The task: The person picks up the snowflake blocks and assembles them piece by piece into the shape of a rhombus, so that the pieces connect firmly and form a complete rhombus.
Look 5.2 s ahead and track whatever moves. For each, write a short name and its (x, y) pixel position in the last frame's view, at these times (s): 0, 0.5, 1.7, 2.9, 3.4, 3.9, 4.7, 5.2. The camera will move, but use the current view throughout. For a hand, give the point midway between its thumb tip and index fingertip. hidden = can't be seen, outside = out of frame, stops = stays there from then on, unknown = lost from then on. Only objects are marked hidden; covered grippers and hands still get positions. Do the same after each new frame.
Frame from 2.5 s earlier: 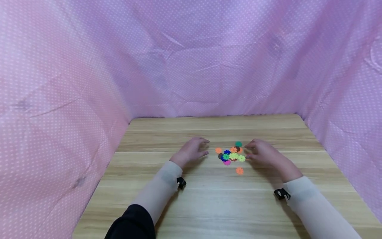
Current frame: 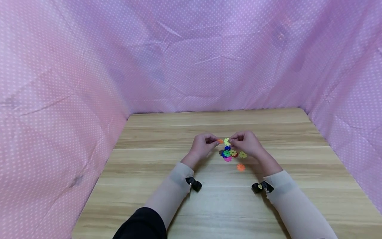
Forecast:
yellow snowflake block: (233, 153) (233, 153) (233, 153) (232, 148) (231, 144) (230, 143) (229, 143) (227, 140)
right hand: (229, 142) (229, 141) (229, 145) (233, 150) (233, 144) (231, 144) (230, 144) (240, 152)

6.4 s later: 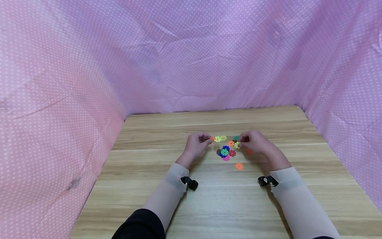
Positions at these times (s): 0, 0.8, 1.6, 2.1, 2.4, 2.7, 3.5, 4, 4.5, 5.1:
orange snowflake block: (213, 139) (214, 140) (215, 140) (215, 141) (215, 148) (212, 155) (209, 156) stops
yellow snowflake block: (218, 139) (219, 140) (220, 140) (221, 142) (220, 146) (218, 152) (215, 153) stops
yellow snowflake block: (223, 137) (225, 139) (226, 139) (226, 140) (225, 143) (221, 149) (218, 149) stops
yellow snowflake block: (237, 145) (232, 138) (230, 140) (230, 140) (228, 143) (225, 146) (222, 145) stops
left hand: (211, 141) (213, 142) (214, 142) (215, 143) (217, 142) (221, 145) (218, 144) stops
right hand: (239, 145) (234, 138) (233, 140) (232, 140) (231, 141) (227, 145) (239, 142) (241, 148) (240, 150) (239, 147)

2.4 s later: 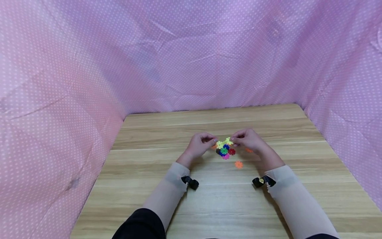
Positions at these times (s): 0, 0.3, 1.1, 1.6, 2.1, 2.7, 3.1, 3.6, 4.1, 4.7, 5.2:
orange snowflake block: (215, 147) (212, 153) (209, 155) (208, 156) (209, 155) (210, 156) (210, 157) (210, 157) (210, 158) (211, 159) (215, 161)
yellow snowflake block: (220, 145) (217, 151) (214, 151) (213, 152) (214, 151) (214, 151) (214, 151) (214, 151) (213, 153) (213, 152) (216, 155)
yellow snowflake block: (224, 142) (221, 147) (218, 147) stops
yellow snowflake block: (228, 141) (225, 145) (221, 144) (221, 144) stops
orange snowflake block: (239, 144) (239, 144) (239, 144) (240, 145) (240, 146) (238, 144) (231, 141) (227, 142) (224, 142) stops
right hand: (230, 140) (227, 143) (239, 141) (240, 146) (240, 148) (238, 145) (232, 142) (226, 143) (224, 144) (230, 153) (232, 153)

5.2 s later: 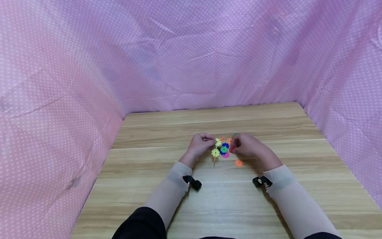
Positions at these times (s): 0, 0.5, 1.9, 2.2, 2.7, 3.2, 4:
orange snowflake block: (214, 159) (215, 159) (216, 161) (219, 165) (219, 170) stops
yellow snowflake block: (215, 153) (216, 152) (217, 155) (220, 158) (218, 163) stops
yellow snowflake block: (217, 147) (217, 147) (218, 149) (220, 152) (217, 157) (215, 156) (215, 156)
yellow snowflake block: (218, 142) (218, 142) (219, 143) (220, 146) (217, 152) (214, 151) (213, 151)
orange snowflake block: (223, 139) (223, 139) (224, 141) (224, 143) (221, 146) (218, 146) (217, 145)
red snowflake block: (232, 147) (230, 141) (228, 141) (227, 142) (224, 144) (222, 143) (221, 142)
right hand: (232, 151) (231, 138) (230, 137) (229, 138) (225, 141) (237, 141) (251, 149)

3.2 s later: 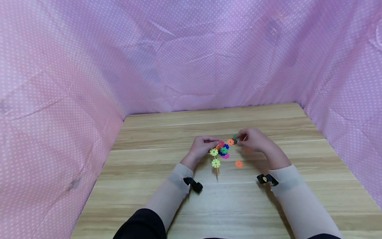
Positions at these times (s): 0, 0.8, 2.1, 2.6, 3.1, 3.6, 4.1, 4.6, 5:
orange snowflake block: (249, 150) (249, 148) (229, 141) (227, 142) stops
right hand: (237, 142) (251, 150) (231, 141) (228, 143) (229, 141) (227, 142) (226, 141) (231, 146) (231, 147)

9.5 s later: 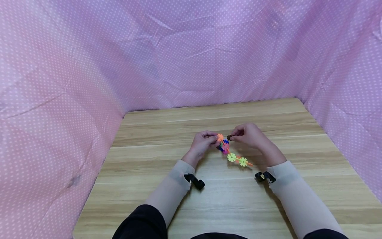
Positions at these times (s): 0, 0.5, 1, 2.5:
right hand: (231, 139) (226, 140) (225, 141) (242, 142)

